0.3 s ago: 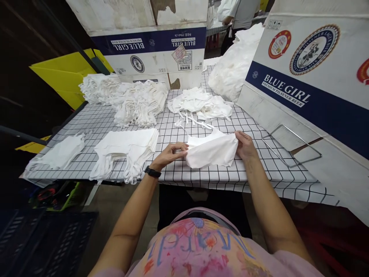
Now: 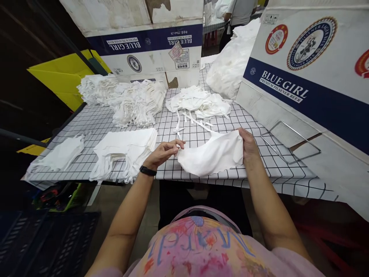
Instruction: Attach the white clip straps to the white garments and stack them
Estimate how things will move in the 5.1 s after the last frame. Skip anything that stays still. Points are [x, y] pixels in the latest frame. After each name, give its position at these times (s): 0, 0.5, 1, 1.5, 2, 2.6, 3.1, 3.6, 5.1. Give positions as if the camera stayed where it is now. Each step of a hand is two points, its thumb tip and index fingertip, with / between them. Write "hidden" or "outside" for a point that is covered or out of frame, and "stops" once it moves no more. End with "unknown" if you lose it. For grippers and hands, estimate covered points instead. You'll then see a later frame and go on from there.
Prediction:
white camisole with straps: [211, 154] [214, 155] [202, 152] [201, 152] [201, 152] [205, 156] [204, 164] [209, 145] [200, 158]
left hand: [182, 150]/[178, 156] [191, 168]/[189, 163] [175, 148]/[175, 144] [173, 163]/[177, 160] [173, 160]/[170, 163] [187, 151]/[188, 150] [205, 161]/[195, 140] [183, 159]/[183, 162] [168, 153]/[167, 154]
right hand: [237, 128]/[238, 134] [240, 126]/[240, 134] [222, 137]/[225, 139] [225, 136]/[226, 139] [223, 138]/[225, 141] [194, 157]/[188, 132] [195, 139]/[194, 143] [241, 104]/[238, 108] [222, 138]/[221, 136]

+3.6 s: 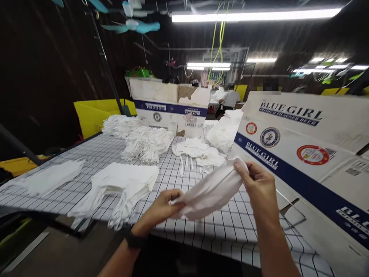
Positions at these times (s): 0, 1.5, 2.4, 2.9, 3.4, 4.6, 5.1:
white camisole with straps: [212, 191] [199, 206] [198, 188] [199, 271] [214, 237] [200, 193] [198, 193]
left hand: [187, 201]/[185, 205] [169, 194]/[168, 196] [160, 175]/[160, 171] [135, 215]/[131, 211] [159, 198]/[158, 195] [196, 191]/[200, 184] [222, 217]/[227, 207]
right hand: [234, 163]/[232, 164] [220, 187]/[218, 185] [232, 179]/[230, 171] unknown

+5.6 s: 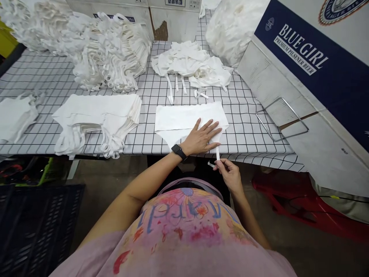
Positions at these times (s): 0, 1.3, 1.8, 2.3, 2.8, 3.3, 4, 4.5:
left hand: [219, 144]/[222, 129] [219, 144]/[223, 129] [202, 127]/[205, 122] [203, 126]/[202, 128] [205, 124]/[205, 125] [205, 123]/[203, 129] stops
right hand: [216, 161]/[214, 163] [244, 172]/[237, 170] [221, 150]/[220, 149] [210, 128]/[210, 131] [209, 125]/[207, 128] [208, 124]/[209, 127] [203, 127]/[209, 132] [206, 130]/[208, 135]

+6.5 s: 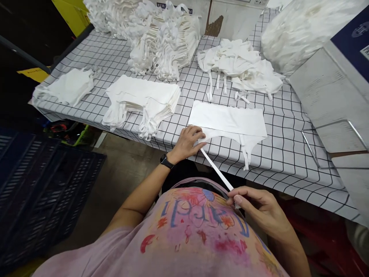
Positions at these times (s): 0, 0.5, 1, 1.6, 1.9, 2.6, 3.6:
left hand: [206, 143]/[204, 139] [206, 144]/[205, 138] [207, 131]/[208, 131] [208, 131]/[210, 131] [208, 128]/[211, 127] [210, 123]/[210, 125] [212, 125]/[208, 132]
right hand: [235, 195]/[227, 197] [242, 155]/[233, 154] [225, 143]/[224, 142] [224, 136]/[224, 140] [221, 135]/[222, 138] [215, 126]/[216, 130] [211, 125]/[213, 128]

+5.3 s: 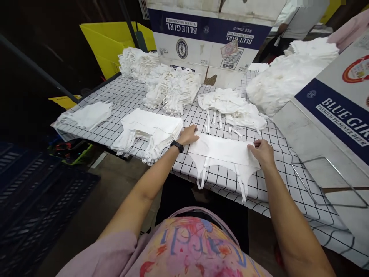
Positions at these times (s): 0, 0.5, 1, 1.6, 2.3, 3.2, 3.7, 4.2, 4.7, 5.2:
white camisole with straps: [224, 155] [223, 157] [148, 168] [143, 128] [152, 124] stops
left hand: [197, 138]/[197, 132] [196, 136]/[197, 135] [108, 143]/[105, 139] [120, 105]/[123, 105] [135, 109]/[138, 109] [138, 121]/[141, 116] [145, 119]/[145, 113] [214, 140]/[218, 137] [229, 125]/[233, 125] [237, 134]/[236, 138]

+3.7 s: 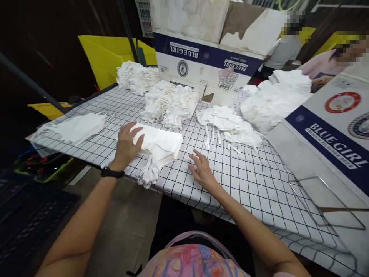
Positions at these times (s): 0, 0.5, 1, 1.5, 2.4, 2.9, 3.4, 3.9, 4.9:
white camisole with straps: hidden [246, 136] [246, 138] [247, 143] [236, 160] [228, 174] [222, 176] [225, 169] [226, 171]
left hand: [144, 136]/[144, 129] [215, 158]/[219, 154] [227, 141]/[231, 142] [238, 153]/[237, 156] [231, 157]/[230, 159] [215, 142]/[211, 148] [205, 150]/[205, 146] [211, 146]/[209, 141] [220, 144]/[223, 141]
right hand: [189, 164]/[186, 154] [232, 154]/[230, 148] [237, 152]/[235, 146] [232, 153]/[232, 145] [223, 163]/[223, 159] [240, 156]/[235, 158] [235, 158]/[234, 157] [234, 160]/[233, 159] [221, 170]/[218, 166]

